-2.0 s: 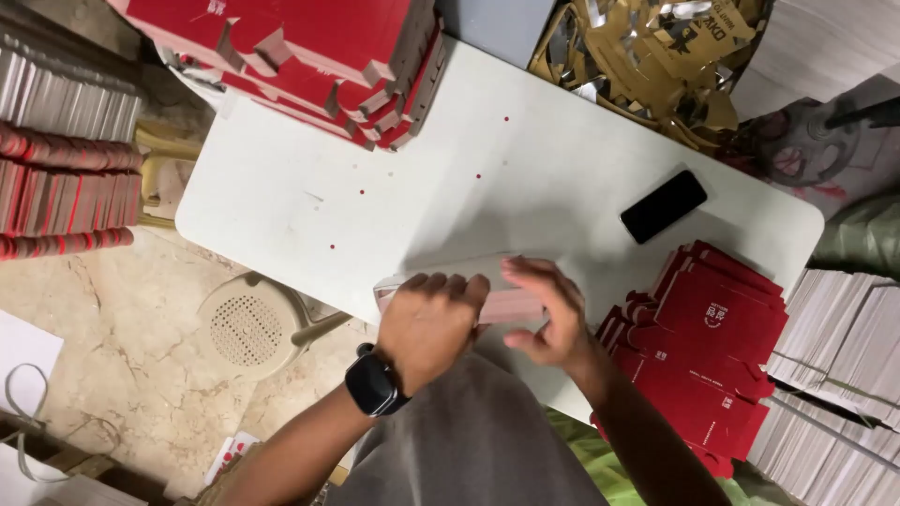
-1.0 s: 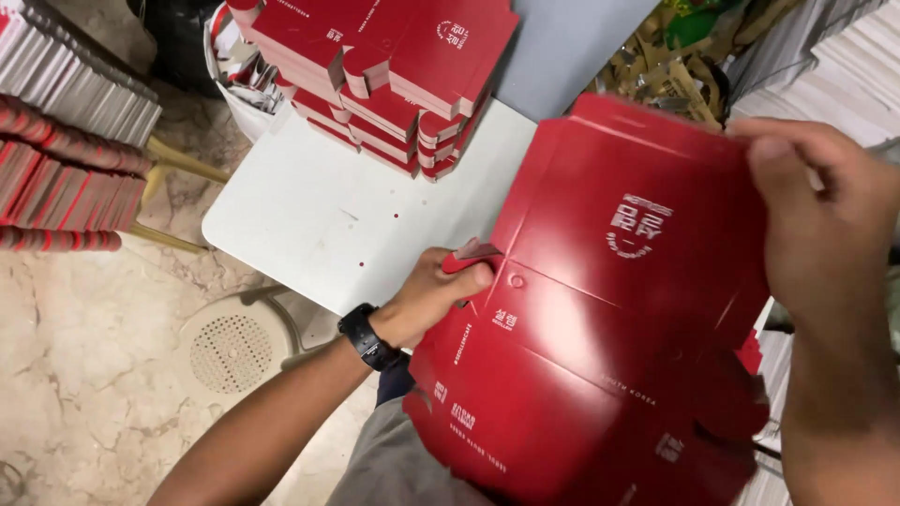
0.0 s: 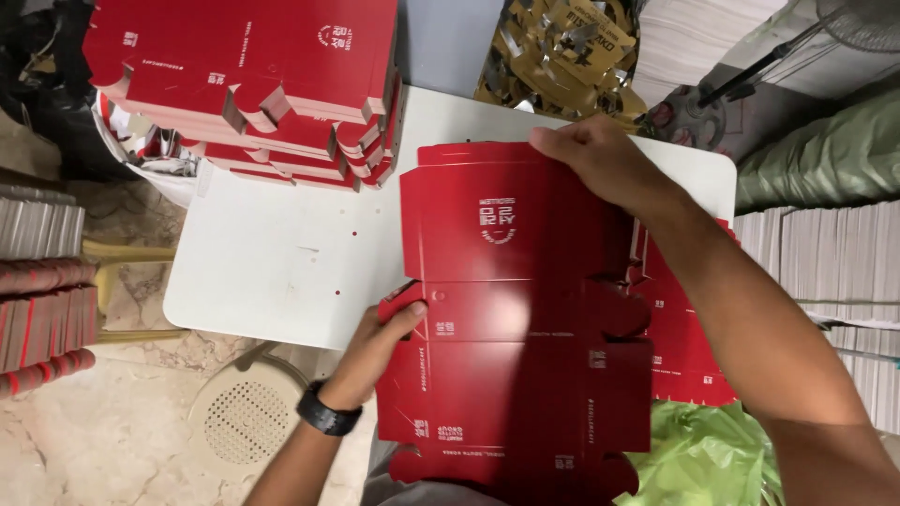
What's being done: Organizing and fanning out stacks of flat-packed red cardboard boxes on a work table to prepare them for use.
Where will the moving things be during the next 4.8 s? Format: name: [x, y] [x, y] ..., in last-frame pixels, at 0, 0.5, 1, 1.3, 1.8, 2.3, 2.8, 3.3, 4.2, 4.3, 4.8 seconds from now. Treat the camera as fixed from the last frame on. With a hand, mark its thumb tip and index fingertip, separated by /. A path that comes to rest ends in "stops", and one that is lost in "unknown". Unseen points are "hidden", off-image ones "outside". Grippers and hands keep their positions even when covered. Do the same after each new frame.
thick bundle of flat red box blanks: [517, 320] [523, 319] [538, 323] [535, 328] [524, 337] [540, 365] [543, 346] [591, 350] [578, 363] [560, 364] [477, 374]
left hand: [438, 295]/[430, 297] [444, 150]/[455, 157] [439, 167]/[474, 165] [445, 191]/[449, 163] [408, 118]/[411, 73] [481, 139]/[460, 193] [446, 117]/[464, 159] [484, 144]/[477, 204] [452, 137]/[445, 194] [441, 127]/[457, 175] [368, 130]/[362, 173]
right hand: [522, 134]/[530, 177] [530, 138]/[547, 164] [556, 176]/[540, 164] [552, 172]/[549, 181] [541, 167]/[566, 191] [622, 192]/[568, 167] [612, 275]/[588, 203] [690, 339]/[656, 244] [746, 352]/[652, 267] [658, 405]/[647, 281] [528, 368]/[556, 285]

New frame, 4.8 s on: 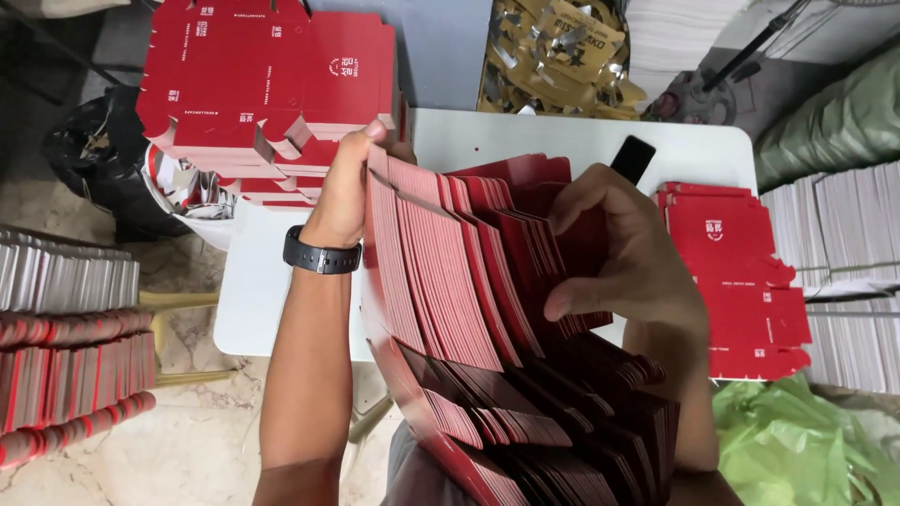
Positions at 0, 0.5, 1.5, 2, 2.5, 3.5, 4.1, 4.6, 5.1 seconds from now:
thick bundle of flat red box blanks: [506, 330] [470, 340] [573, 333] [614, 340] [581, 347] [507, 326] [566, 316] [596, 331] [561, 349]
left hand: [381, 127]/[380, 167] [334, 139]/[341, 177] [396, 154]/[406, 194] [421, 165]/[422, 205] [402, 156]/[409, 195] [385, 112]/[375, 158] [410, 115]/[396, 158] [454, 127]/[463, 169] [415, 137]/[401, 174]
right hand: [551, 309]/[567, 232] [511, 298]/[517, 230] [620, 306]/[605, 238] [654, 318]/[650, 252] [627, 281]/[616, 239] [537, 321]/[550, 236] [610, 241]/[575, 236] [617, 326]/[636, 261] [585, 354]/[604, 288]

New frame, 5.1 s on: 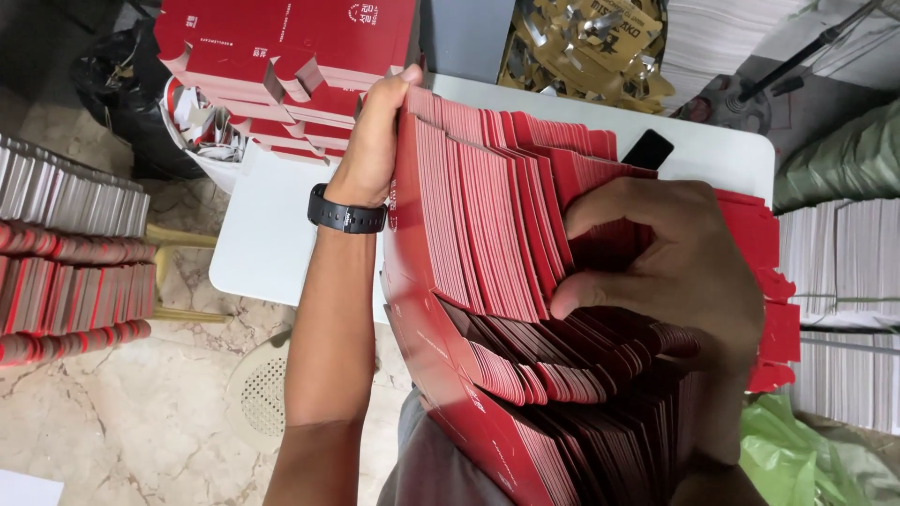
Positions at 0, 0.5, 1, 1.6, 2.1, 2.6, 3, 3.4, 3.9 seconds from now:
thick bundle of flat red box blanks: [523, 302] [480, 311] [493, 317] [550, 302] [577, 296] [572, 302] [535, 295] [492, 283] [478, 268]
left hand: [410, 73]/[393, 112] [384, 65]/[388, 120] [417, 63]/[433, 115] [443, 57]/[443, 114] [423, 79]/[419, 117] [423, 86]/[414, 129] [414, 65]/[410, 114] [376, 50]/[377, 110] [373, 34]/[359, 89]
right hand: [543, 306]/[572, 242] [499, 313]/[521, 246] [561, 260]/[533, 220] [551, 312]/[592, 242] [591, 318]/[603, 227] [607, 274]/[628, 171] [547, 302]/[571, 230] [491, 296]/[508, 225] [487, 271]/[500, 207]

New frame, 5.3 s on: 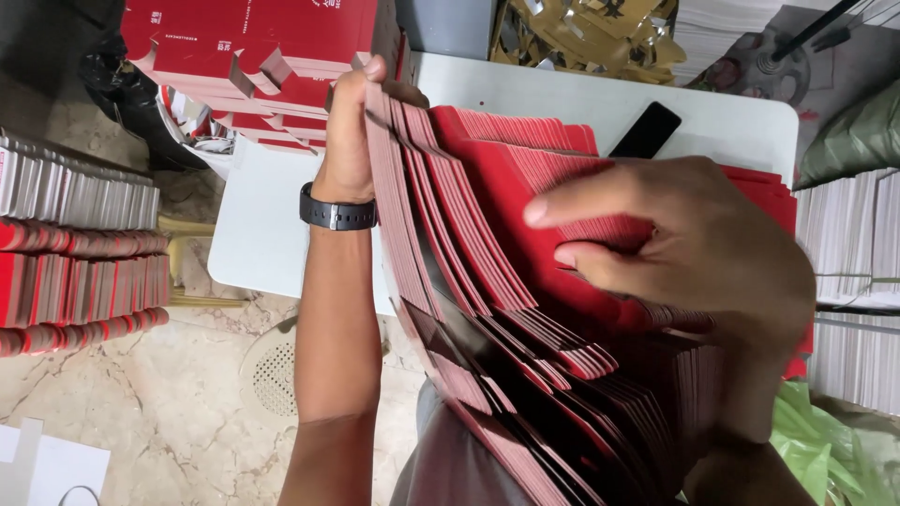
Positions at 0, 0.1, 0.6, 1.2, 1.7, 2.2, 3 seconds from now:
thick bundle of flat red box blanks: [534, 298] [535, 298] [481, 292] [431, 279] [444, 271] [510, 284] [498, 300]
left hand: [384, 64]/[373, 121] [385, 61]/[415, 105] [358, 43]/[356, 93] [323, 26]/[327, 84] [324, 22]/[348, 79] [370, 44]/[385, 97] [373, 45]/[378, 98]
right hand: [572, 250]/[536, 211] [567, 244]/[546, 240] [487, 306]/[518, 257] [463, 232]/[432, 229] [448, 275]/[463, 235] [533, 271]/[536, 211] [498, 312]/[529, 270]

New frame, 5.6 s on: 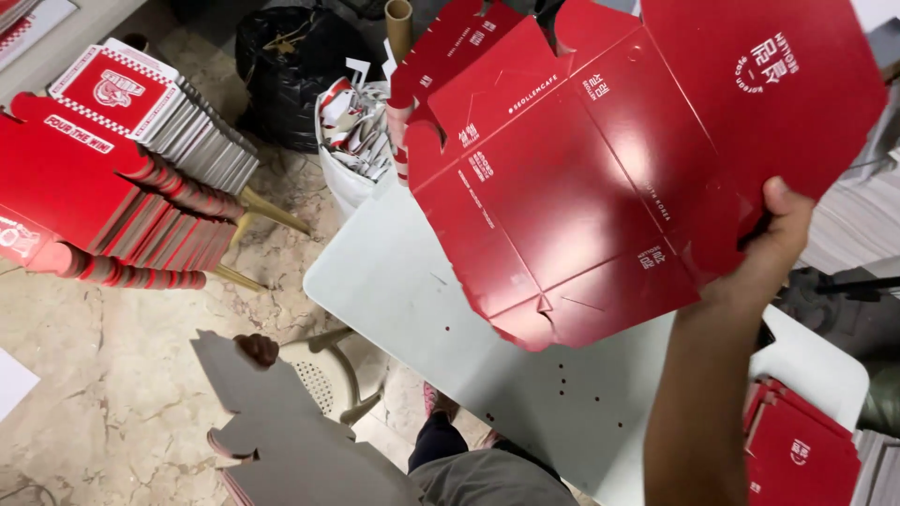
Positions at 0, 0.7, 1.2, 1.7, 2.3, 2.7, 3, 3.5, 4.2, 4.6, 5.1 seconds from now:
thick bundle of flat red box blanks: [633, 162] [527, 112] [538, 158] stops
bundle of flat red box blanks: hidden hidden [260, 407] [537, 367] outside outside outside outside outside outside [623, 438]
right hand: [767, 183]/[775, 136] [502, 38]/[505, 29] [524, 215]/[512, 188] [610, 399]/[608, 388] outside outside outside outside outside outside outside

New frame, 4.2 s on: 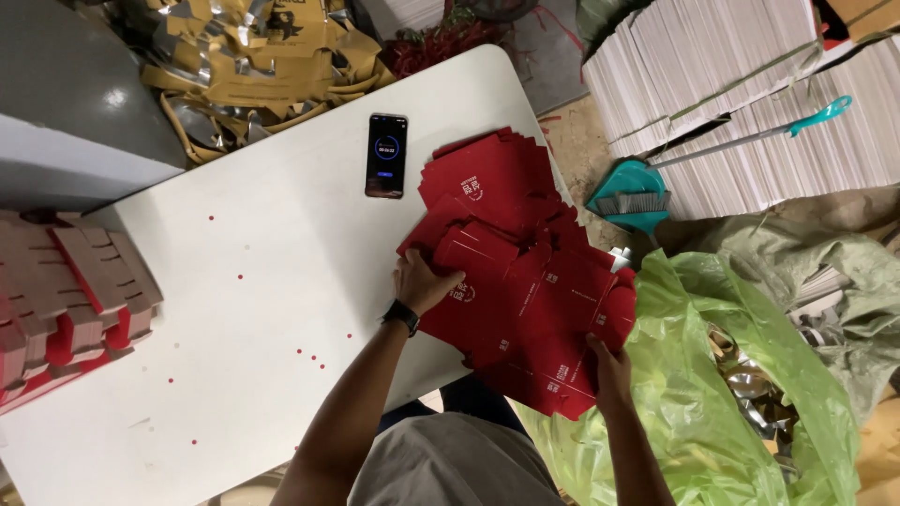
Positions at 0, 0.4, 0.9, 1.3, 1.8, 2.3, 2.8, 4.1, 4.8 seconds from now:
bundle of flat red box blanks: [523, 312] [540, 328] [337, 389] [280, 434] [271, 434] [261, 444] [260, 437] outside outside
left hand: [466, 275]/[422, 256] [450, 305]/[432, 263] [281, 416]/[271, 402] [234, 458]/[150, 458] [220, 459]/[151, 449] [212, 458]/[176, 453] [208, 451]/[171, 442] [59, 470]/[128, 410] [8, 440]/[105, 402]
right hand: [583, 333]/[589, 334] [604, 384]/[627, 378] [428, 413]/[440, 384] [360, 408]/[368, 367] [356, 414]/[348, 372] [329, 444]/[322, 400] [268, 449]/[272, 437] outside [60, 440]/[71, 417]

